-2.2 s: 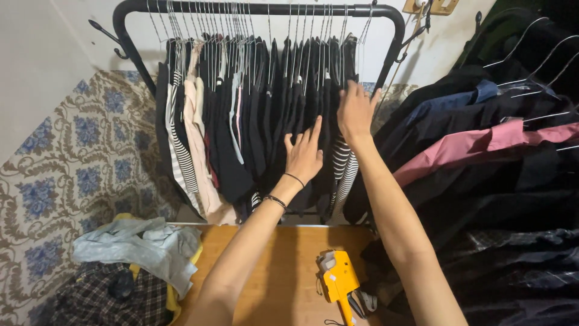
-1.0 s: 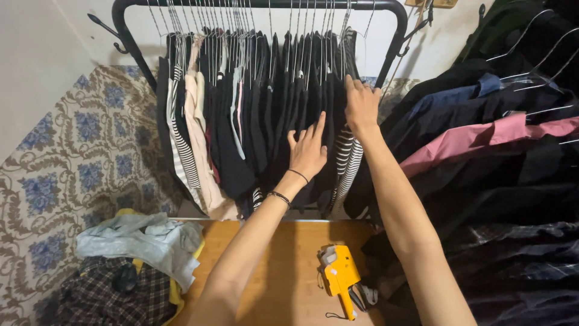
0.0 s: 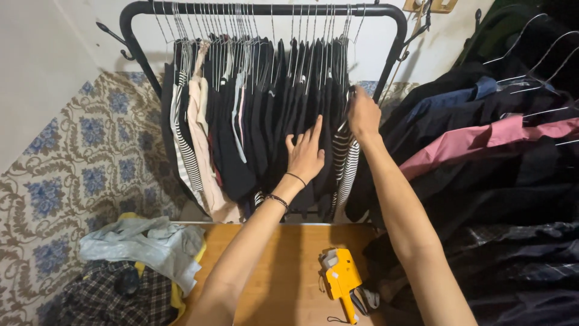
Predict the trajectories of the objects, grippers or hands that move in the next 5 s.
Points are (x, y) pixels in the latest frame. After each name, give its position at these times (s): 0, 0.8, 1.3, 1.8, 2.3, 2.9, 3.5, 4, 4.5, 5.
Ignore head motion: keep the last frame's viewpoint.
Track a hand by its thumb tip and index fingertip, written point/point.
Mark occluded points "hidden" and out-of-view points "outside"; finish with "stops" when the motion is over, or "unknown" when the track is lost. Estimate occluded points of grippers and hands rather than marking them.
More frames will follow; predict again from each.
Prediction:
light blue sweatshirt: (149, 244) (149, 244) (149, 244) (149, 244) (149, 244) (149, 244) (149, 244) (149, 244) (165, 249) (173, 242)
black and white striped shirt on hanger: (349, 163) (354, 174) stops
left hand: (321, 152)/(318, 116) (273, 289)/(268, 262) outside outside outside outside outside outside (182, 273)/(154, 274) (168, 251)/(157, 246)
right hand: (355, 98)/(357, 87) (331, 240)/(350, 226) outside/(254, 320) outside outside outside outside stops

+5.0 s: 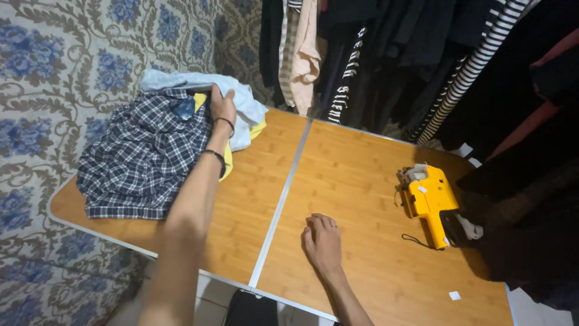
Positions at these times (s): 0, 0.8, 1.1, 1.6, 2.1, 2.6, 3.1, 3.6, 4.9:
light blue sweatshirt: (233, 100) (266, 101) (270, 151) (273, 172) (299, 197) (326, 232) (359, 265) (405, 319) (321, 250)
left hand: (233, 91)/(222, 83) (279, 132)/(275, 120) (284, 214)/(286, 204) (262, 202)/(258, 198) (229, 159)/(231, 140) (229, 160)/(232, 141) (229, 158)/(232, 140) (242, 170)/(243, 150) (311, 223)/(327, 187)
right hand: (308, 228)/(309, 220) (310, 228)/(312, 219) (315, 213)/(324, 204) (279, 194)/(289, 177) (329, 230)/(332, 217) (361, 282)/(365, 266) (410, 321)/(413, 301) outside/(462, 312) (405, 238)/(398, 235)

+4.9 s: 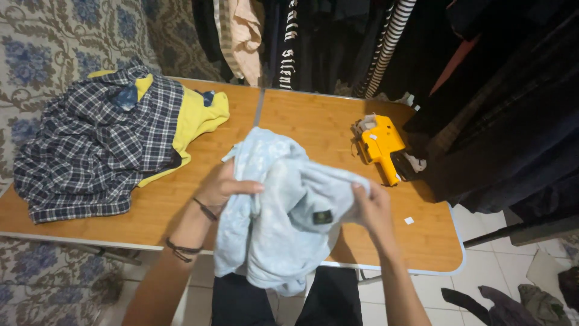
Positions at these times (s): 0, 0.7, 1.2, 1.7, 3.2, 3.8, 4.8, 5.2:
light blue sweatshirt: (280, 213) (279, 223) (279, 232) (306, 237) (308, 229) (290, 233) (290, 248) (304, 242)
left hand: (258, 187)/(270, 153) (230, 154)/(237, 154) (253, 173)/(272, 177) (270, 204)/(267, 191) (283, 195)/(281, 184) (227, 162)/(237, 165) (237, 176)/(244, 180) (247, 186)/(246, 169)
right hand: (355, 186)/(349, 184) (409, 253)/(398, 257) (314, 217)/(315, 195) (359, 176)/(333, 179) (341, 169)/(335, 163) (341, 218)/(348, 209) (364, 234)/(357, 230) (394, 189)/(391, 193)

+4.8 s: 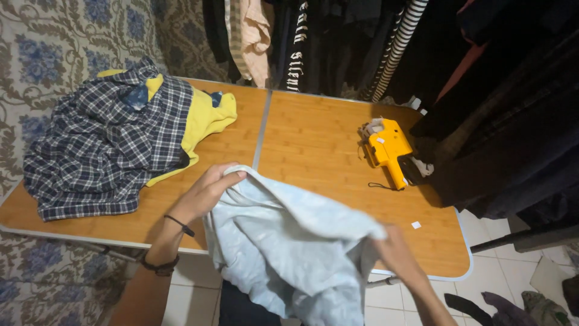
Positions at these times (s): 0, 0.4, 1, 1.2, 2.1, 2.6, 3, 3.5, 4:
light blue sweatshirt: (294, 249) (308, 243) (298, 236) (299, 238) (294, 245) (294, 234) (291, 236) (288, 234) (285, 233)
left hand: (244, 176)/(250, 180) (253, 186)/(252, 169) (255, 170)/(251, 169) (258, 167)/(252, 167) (220, 205)/(216, 202) (205, 171)/(193, 171) (212, 178)/(203, 177) (178, 204)/(180, 209) (130, 176)/(127, 177)
right hand: (367, 236)/(360, 232) (398, 192)/(394, 196) (354, 191)/(365, 176) (333, 190)/(339, 177) (340, 182)/(344, 186) stops

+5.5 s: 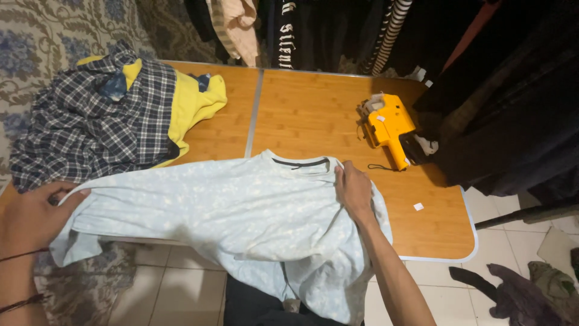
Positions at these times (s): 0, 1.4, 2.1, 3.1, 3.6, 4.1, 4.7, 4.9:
light blue sweatshirt: (285, 222) (289, 223) (292, 221) (302, 219) (302, 217) (294, 218) stops
yellow price label gun: (389, 122) (389, 122) (389, 122) (390, 125) (388, 123) (340, 154) (315, 179) (320, 175)
left hand: (86, 194)/(68, 193) (288, 153)/(285, 149) (292, 161)/(295, 159) (294, 161)/(296, 158) (294, 160)/(296, 158) (290, 147)/(292, 140) (289, 159)/(311, 163) (276, 140)/(295, 141)
right hand: (338, 167)/(344, 172) (318, 155)/(327, 152) (328, 155)/(337, 141) (386, 154)/(410, 144) (398, 151)/(415, 147) (375, 175)/(373, 163) (353, 194)/(349, 187) (351, 188)/(354, 181)

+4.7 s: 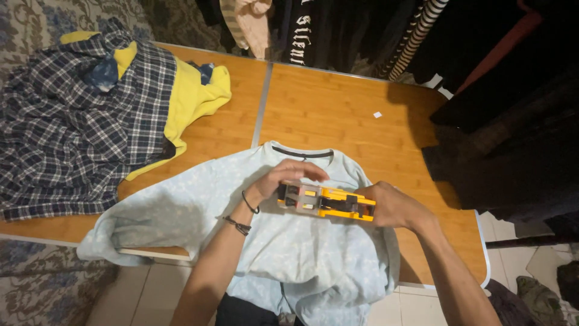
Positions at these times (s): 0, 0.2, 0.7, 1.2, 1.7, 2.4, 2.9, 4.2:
yellow price label gun: (329, 201) (333, 193) (333, 159) (332, 164) (326, 168) (324, 162) (361, 162) (343, 171)
left hand: (299, 171)/(322, 176) (284, 146)/(304, 149) (285, 165)/(289, 151) (282, 163)/(292, 149) (301, 149)/(314, 147) (282, 151)/(287, 147) (291, 163)/(293, 147) (338, 169)/(330, 162)
right hand: (364, 214)/(360, 206) (361, 206)/(364, 198) (361, 183)/(359, 167) (358, 186)/(364, 164) (345, 189)/(349, 172) (354, 180)/(365, 172) (391, 185)/(392, 178) (348, 187)/(362, 167)

